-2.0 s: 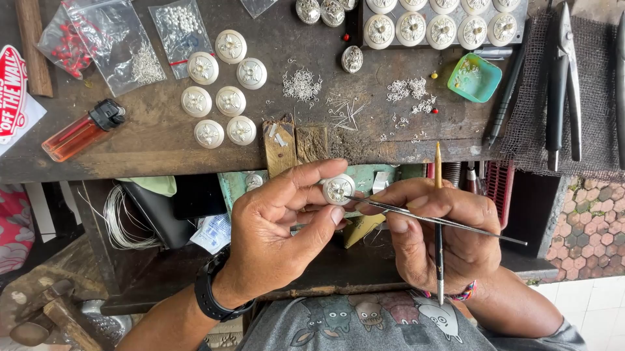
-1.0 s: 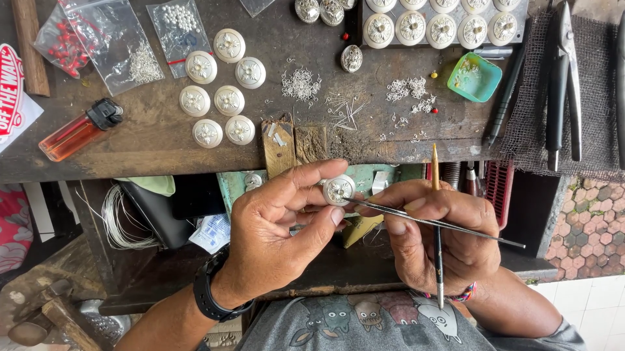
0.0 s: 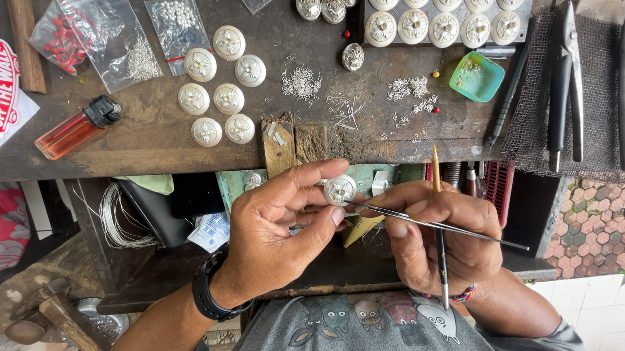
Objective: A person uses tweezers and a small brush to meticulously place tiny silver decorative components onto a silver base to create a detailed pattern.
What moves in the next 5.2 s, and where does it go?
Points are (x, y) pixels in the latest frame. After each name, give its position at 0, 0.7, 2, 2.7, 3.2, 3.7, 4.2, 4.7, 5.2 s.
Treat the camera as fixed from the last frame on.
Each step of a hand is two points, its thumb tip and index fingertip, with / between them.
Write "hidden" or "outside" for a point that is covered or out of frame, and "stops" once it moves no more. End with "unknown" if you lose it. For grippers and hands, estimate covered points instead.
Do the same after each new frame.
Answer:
round silver domed ornament: (340, 190) (334, 190) (334, 190) (342, 178) (335, 176) stops
long metal tweezers: (436, 224) (432, 241) (428, 243) (455, 148) (475, 211) (416, 238) stops
small black and tan brush: (439, 227) (438, 237) (433, 237) (459, 154) (472, 195) (425, 225) stops
left hand: (341, 213)/(342, 165) (342, 213)/(335, 169) (344, 212)/(332, 173) (353, 199)/(339, 163) (350, 196)/(331, 162) (344, 196)/(325, 165) stops
right hand: (396, 222)/(412, 230) (401, 236)/(415, 242) (394, 233)/(405, 236) (428, 137)/(445, 133) (426, 194)/(438, 198) (386, 236)/(395, 216) stops

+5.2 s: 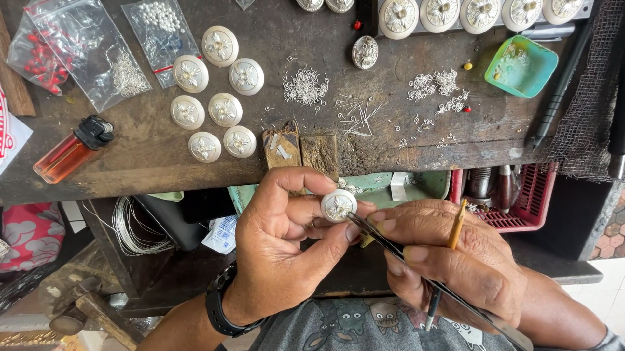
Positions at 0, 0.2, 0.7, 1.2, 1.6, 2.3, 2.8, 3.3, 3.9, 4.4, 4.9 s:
round silver domed ornament: (339, 206) (339, 206) (339, 206) (338, 205) (338, 206) (338, 206) (339, 206) (341, 206) (350, 200) stops
long metal tweezers: (437, 281) (437, 281) (437, 281) (436, 282) (437, 282) (437, 282) (438, 280) (442, 280) (545, 193) (539, 168) (493, 161)
small black and tan brush: (445, 264) (445, 264) (445, 265) (444, 266) (444, 267) (444, 267) (445, 266) (449, 267) (550, 189) (545, 169) (503, 167)
left hand: (355, 228)/(332, 192) (356, 228)/(333, 191) (357, 228)/(331, 192) (356, 228)/(330, 192) (354, 229)/(331, 193) (354, 229)/(331, 192) (354, 227)/(331, 192) (356, 227)/(333, 191) (367, 220)/(342, 184) (361, 215)/(345, 179) (361, 218)/(345, 182)
right hand: (398, 272)/(408, 256) (397, 270)/(410, 256) (399, 271)/(408, 256) (398, 269)/(408, 258) (397, 270)/(410, 257) (396, 269)/(407, 260) (398, 273)/(411, 258) (400, 274)/(412, 257) (498, 168)/(524, 175) (488, 151)/(524, 157) (455, 148)/(478, 143)

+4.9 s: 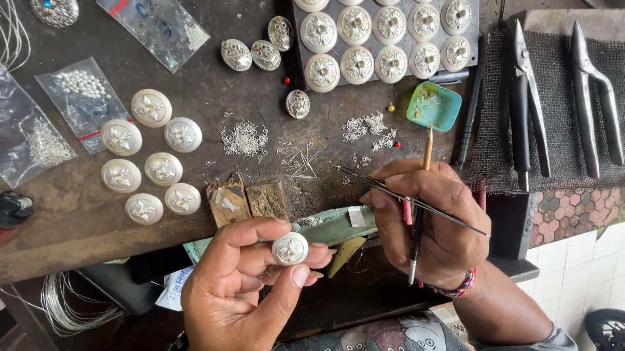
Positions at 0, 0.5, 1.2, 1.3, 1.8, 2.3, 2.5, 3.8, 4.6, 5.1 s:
round silver domed ornament: (290, 249) (287, 252) (266, 291) (264, 292) (265, 279) (252, 278) (244, 281) (249, 277) (250, 272) (250, 272)
long metal tweezers: (412, 200) (409, 198) (398, 326) (396, 327) (387, 301) (390, 314) (386, 340) (385, 337) (377, 344) (376, 340)
small black and tan brush: (421, 205) (416, 206) (405, 323) (403, 325) (397, 313) (396, 317) (396, 326) (390, 323) (384, 329) (385, 328)
left hand: (305, 267)/(286, 233) (304, 271)/(281, 237) (293, 308)/(248, 280) (289, 309)/(246, 280) (290, 293)/(247, 267) (275, 296)/(238, 266) (268, 298)/(231, 266) (272, 294)/(238, 262) (274, 288)/(238, 259) (274, 287)/(238, 260)
right hand: (380, 190)/(398, 185) (375, 193)/(391, 184) (356, 324)/(380, 313) (355, 327)/(378, 316) (353, 306)/(372, 291) (354, 309)/(374, 302) (359, 323)/(373, 325) (351, 321)/(366, 328) (346, 325)/(360, 328) (348, 318)/(361, 326)

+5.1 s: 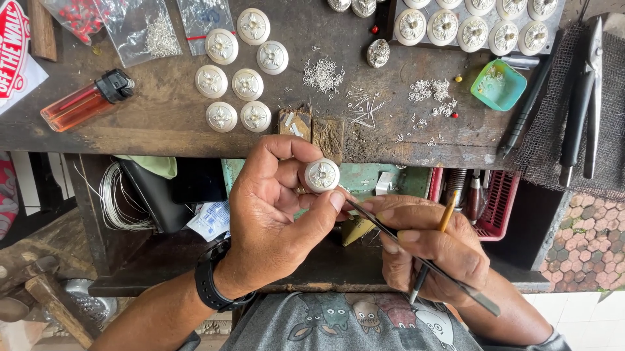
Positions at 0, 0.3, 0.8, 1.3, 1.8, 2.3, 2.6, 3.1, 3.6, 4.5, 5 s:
round silver domed ornament: (322, 175) (321, 175) (324, 178) (329, 178) (330, 178) (333, 180) (340, 181) (356, 187) stops
long metal tweezers: (422, 256) (431, 247) (441, 228) (446, 233) (444, 234) (446, 230) (460, 227) (458, 236) (452, 235) (449, 239) (449, 240)
small black and tan brush: (434, 247) (440, 238) (444, 227) (449, 227) (450, 231) (450, 228) (464, 228) (464, 233) (459, 232) stops
left hand: (339, 194)/(315, 163) (339, 195)/(312, 161) (343, 197)/(316, 163) (345, 196)/(323, 163) (346, 197)/(324, 163) (351, 200)/(325, 164) (355, 202)/(335, 165) (362, 211)/(360, 165) stops
right hand: (398, 237)/(411, 243) (403, 235)/(415, 241) (405, 217)/(410, 229) (409, 225)/(415, 228) (406, 226)/(414, 228) (407, 222)/(414, 230) (418, 219)/(431, 227) (428, 223)/(429, 236) (423, 220)/(422, 233) stops

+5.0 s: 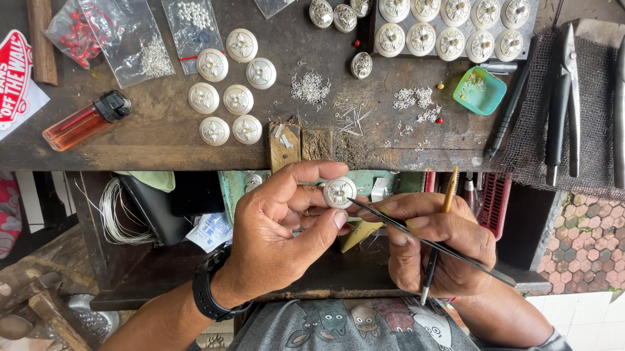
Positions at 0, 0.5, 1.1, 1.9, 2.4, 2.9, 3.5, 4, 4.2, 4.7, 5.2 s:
round silver domed ornament: (340, 192) (341, 192) (340, 192) (341, 193) (342, 193) (342, 193) (341, 192) (344, 194) (338, 191) (339, 202) (340, 214)
long metal tweezers: (431, 242) (429, 240) (429, 241) (430, 241) (433, 197) (426, 188) (422, 183) (426, 185) (448, 187) (543, 195) (614, 212)
small black and tan brush: (439, 236) (437, 235) (436, 235) (437, 235) (442, 210) (437, 204) (436, 199) (442, 200) (462, 203) (553, 219) (608, 245)
left hand: (344, 216)/(343, 169) (343, 215)/(344, 169) (343, 215)/(343, 170) (343, 216)/(343, 170) (344, 217)/(346, 171) (345, 214)/(347, 170) (343, 212)/(345, 171) (346, 216)/(349, 172) (340, 212)/(347, 167) (347, 225)/(351, 182) (342, 231)/(343, 197)
right hand: (401, 225)/(406, 238) (395, 226)/(406, 236) (394, 228)/(400, 239) (396, 230)/(403, 238) (409, 209)/(427, 194) (402, 201)/(414, 189) (400, 198)/(413, 183) (412, 199)/(416, 180) (429, 200)/(443, 184) (528, 196)/(541, 183) (592, 210)/(603, 197)

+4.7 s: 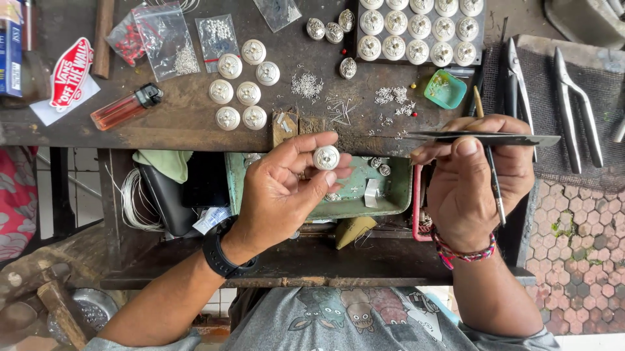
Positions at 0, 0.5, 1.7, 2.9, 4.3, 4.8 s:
round silver domed ornament: (326, 157) (326, 163) (324, 145) (321, 146) (314, 147) (310, 145)
long metal tweezers: (480, 138) (528, 141) (421, 190) (391, 188) (405, 172) (405, 181)
small black and tan brush: (489, 156) (529, 170) (422, 183) (393, 180) (404, 172) (404, 175)
left hand: (333, 176)/(335, 140) (328, 178)/(329, 148) (335, 160)/(316, 137) (331, 159)/(310, 138) (329, 163)/(302, 137) (324, 160)/(300, 137)
right hand: (469, 140)/(479, 130) (511, 140)/(521, 133) (388, 182)/(395, 184) (366, 183)/(368, 179) (374, 168)/(380, 177) (374, 173)/(377, 185)

